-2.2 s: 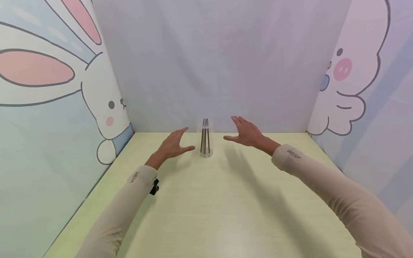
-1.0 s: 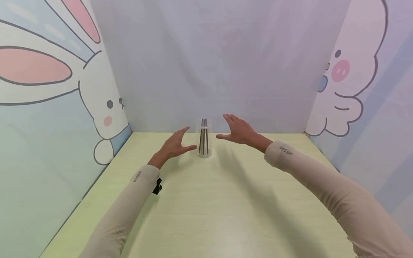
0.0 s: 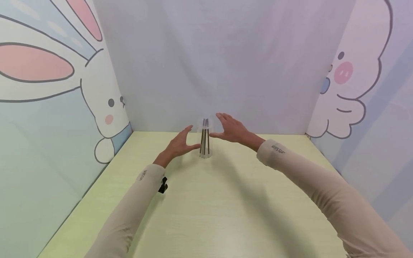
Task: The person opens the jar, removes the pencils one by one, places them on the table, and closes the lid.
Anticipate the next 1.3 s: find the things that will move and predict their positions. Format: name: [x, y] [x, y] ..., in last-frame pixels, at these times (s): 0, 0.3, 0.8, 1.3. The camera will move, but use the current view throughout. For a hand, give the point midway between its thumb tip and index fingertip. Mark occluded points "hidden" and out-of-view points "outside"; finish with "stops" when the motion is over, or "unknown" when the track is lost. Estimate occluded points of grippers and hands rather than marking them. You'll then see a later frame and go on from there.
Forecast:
right hand: [214, 124] [212, 124] [209, 123] [204, 124]

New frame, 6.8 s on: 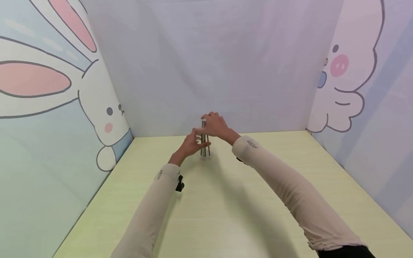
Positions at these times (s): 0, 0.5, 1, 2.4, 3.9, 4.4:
clear plastic jar lid: [204, 123] [204, 120] [221, 124] [221, 154] stops
right hand: [197, 124] [201, 119] [218, 123] [217, 156] [215, 126] [211, 119]

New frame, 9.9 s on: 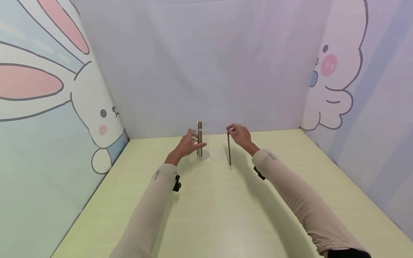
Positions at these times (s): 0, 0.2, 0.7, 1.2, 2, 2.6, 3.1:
red pencil: [229, 150] [229, 154] [227, 160] stops
right hand: [227, 130] [227, 135] [225, 144] [224, 147] [224, 148] [223, 138] [216, 125]

